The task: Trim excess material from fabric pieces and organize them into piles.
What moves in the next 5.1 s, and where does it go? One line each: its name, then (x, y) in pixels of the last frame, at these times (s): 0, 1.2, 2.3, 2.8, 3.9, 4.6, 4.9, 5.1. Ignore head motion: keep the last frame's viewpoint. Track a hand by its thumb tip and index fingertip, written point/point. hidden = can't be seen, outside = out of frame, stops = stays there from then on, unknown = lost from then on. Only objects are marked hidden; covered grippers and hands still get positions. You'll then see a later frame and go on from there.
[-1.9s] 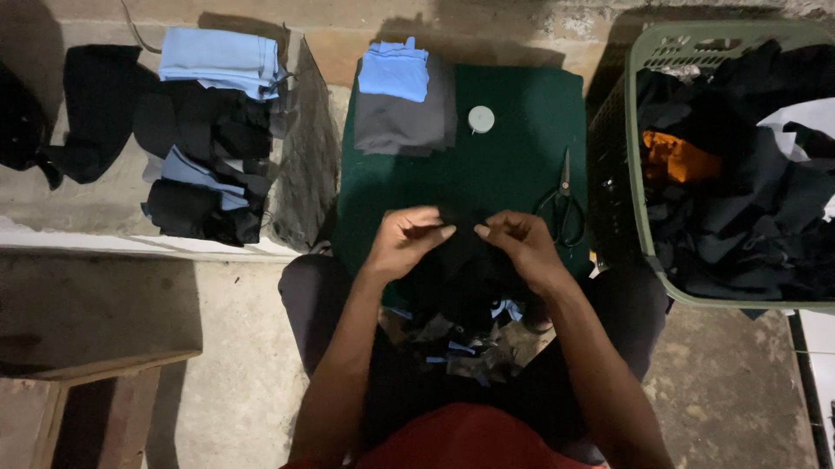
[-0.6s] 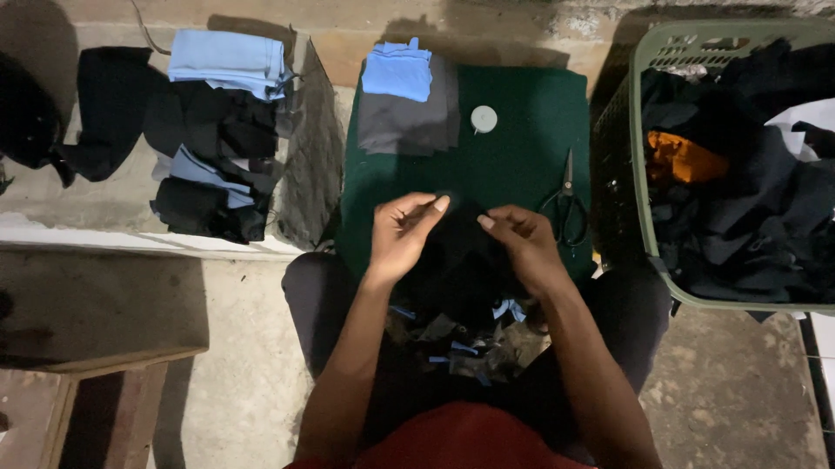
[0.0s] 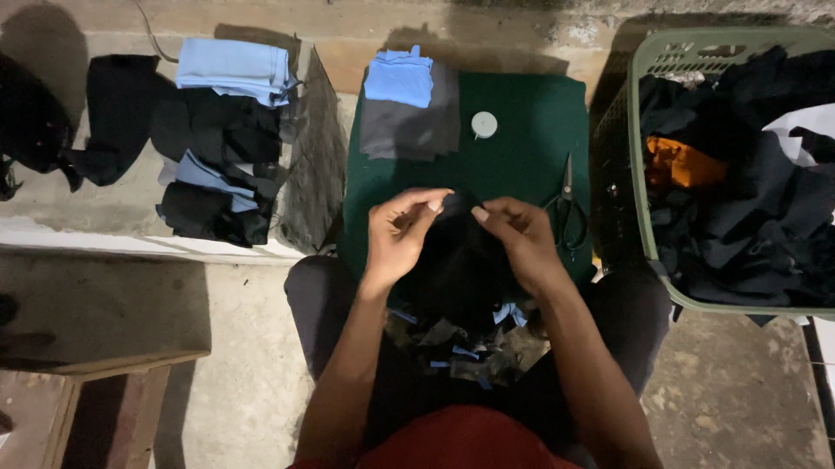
black-handled scissors: (568, 203) (568, 203) (568, 203) (568, 203) (568, 197) (560, 202) (512, 181) (489, 179)
left hand: (438, 201)/(446, 192) (450, 218)/(448, 189) (449, 221)/(449, 194) (450, 224)/(456, 195) (440, 221)/(445, 192) (447, 219)/(452, 188) (441, 215)/(444, 187) (433, 209)/(432, 183)
right hand: (473, 212)/(475, 209) (480, 210)/(479, 206) (481, 219)/(476, 213) (473, 228)/(474, 227) (525, 221)/(566, 199) (539, 217)/(544, 209) (488, 209)/(490, 188) (469, 211)/(470, 184)

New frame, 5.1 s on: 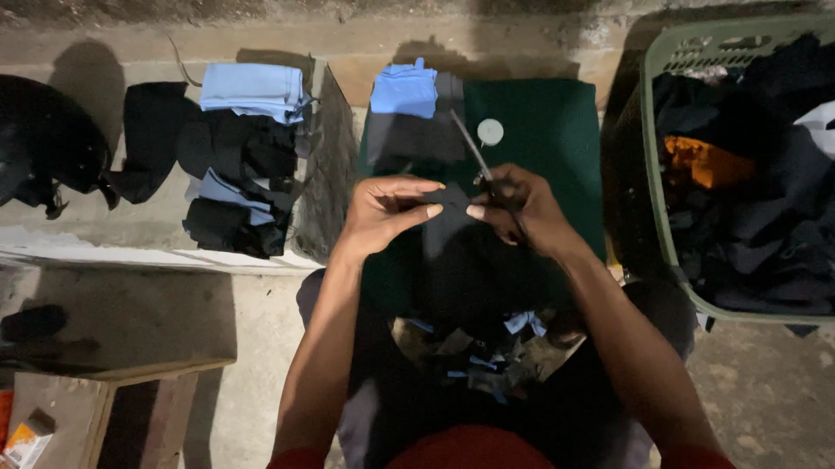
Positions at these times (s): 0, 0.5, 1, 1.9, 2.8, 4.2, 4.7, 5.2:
black fabric piece: (463, 261) (466, 259) (485, 277) (490, 284) (470, 281) stops
black-handled scissors: (489, 182) (510, 163) (544, 173) (584, 186) (611, 240) (587, 246) stops
left hand: (439, 214)/(436, 189) (443, 193)/(439, 163) (470, 232)/(465, 171) (520, 244)/(522, 180) (477, 242)/(485, 190) (486, 242)/(497, 194) stops
right hand: (475, 215)/(475, 188) (484, 192)/(495, 160) (509, 203)/(517, 171) (544, 218)/(550, 174) (611, 291)/(581, 231) (584, 286)/(563, 233) stops

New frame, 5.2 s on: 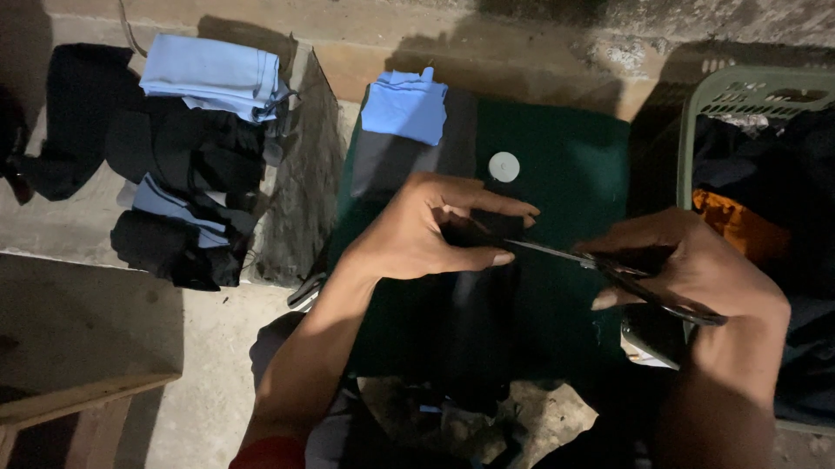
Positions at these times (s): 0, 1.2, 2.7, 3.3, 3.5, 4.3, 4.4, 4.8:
right hand: (601, 309)/(578, 251) (598, 308)/(578, 252) (599, 310)/(581, 257) (593, 311)/(579, 258) (600, 318)/(575, 261) (613, 324)/(580, 261) (613, 324)/(578, 258) (607, 321)/(574, 265)

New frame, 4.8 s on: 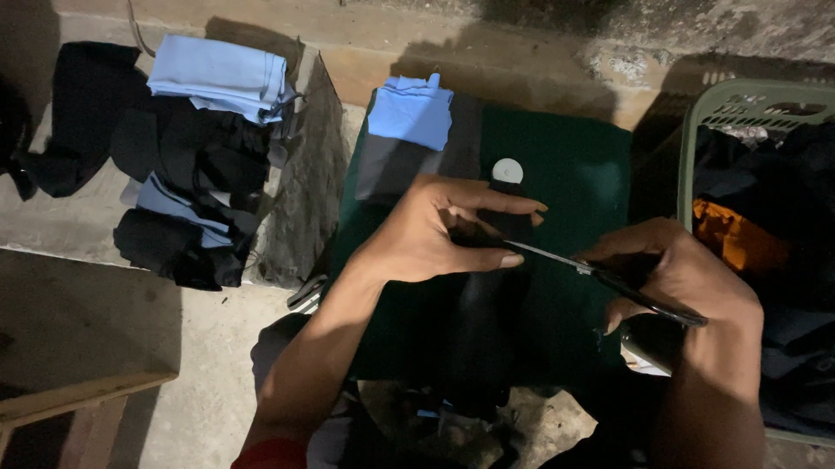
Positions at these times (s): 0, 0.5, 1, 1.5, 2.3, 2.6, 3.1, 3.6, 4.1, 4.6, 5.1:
black fabric piece: (489, 307) (491, 305) (490, 305) (488, 304) (508, 321) (509, 329) (486, 345) (506, 377) (517, 373) (511, 312) (497, 279)
black-handled scissors: (599, 275) (595, 272) (597, 276) (665, 259) (600, 291) stops
small black fabric scrap: hidden hidden hidden hidden (557, 217) (573, 222) (575, 400) (517, 408) (517, 407) hidden hidden
left hand: (516, 262)/(538, 207) (519, 257)/(538, 205) (519, 261)/(539, 204) (513, 256)/(532, 189) (555, 275)/(580, 191) (564, 290)/(593, 202) (529, 279)/(546, 192) (556, 287)/(576, 220) (565, 279)/(583, 225) (593, 285)/(609, 230) (518, 222)/(518, 173)
right hand: (609, 326)/(576, 270) (594, 315)/(578, 264) (593, 320)/(579, 270) (653, 299)/(645, 244) (592, 230)/(571, 252) (563, 234)/(569, 248) (537, 407)/(543, 401) (502, 421)/(506, 427) (499, 420)/(500, 424) (510, 319)/(545, 302) (589, 287)/(573, 291)

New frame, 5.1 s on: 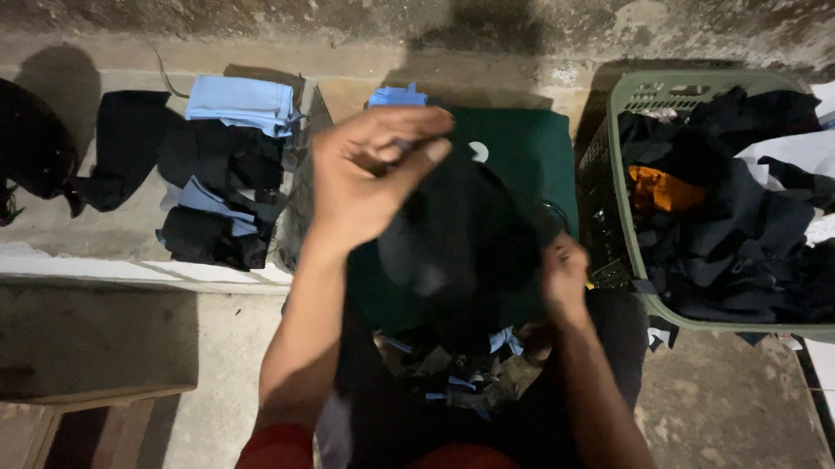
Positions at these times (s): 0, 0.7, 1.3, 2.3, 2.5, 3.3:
black fabric piece: (459, 228) (461, 253) (496, 248) (541, 252) (534, 233) (479, 215)
left hand: (450, 146)/(441, 109) (385, 178)/(388, 153) (383, 211)/(376, 181) (414, 290)/(381, 289) (379, 275)/(346, 283) (486, 186)/(486, 124)
right hand: (542, 246)/(531, 252) (533, 239)/(527, 239) (610, 239)/(599, 208) (635, 168)/(653, 161) (684, 119)/(714, 97) (461, 150)/(447, 127)

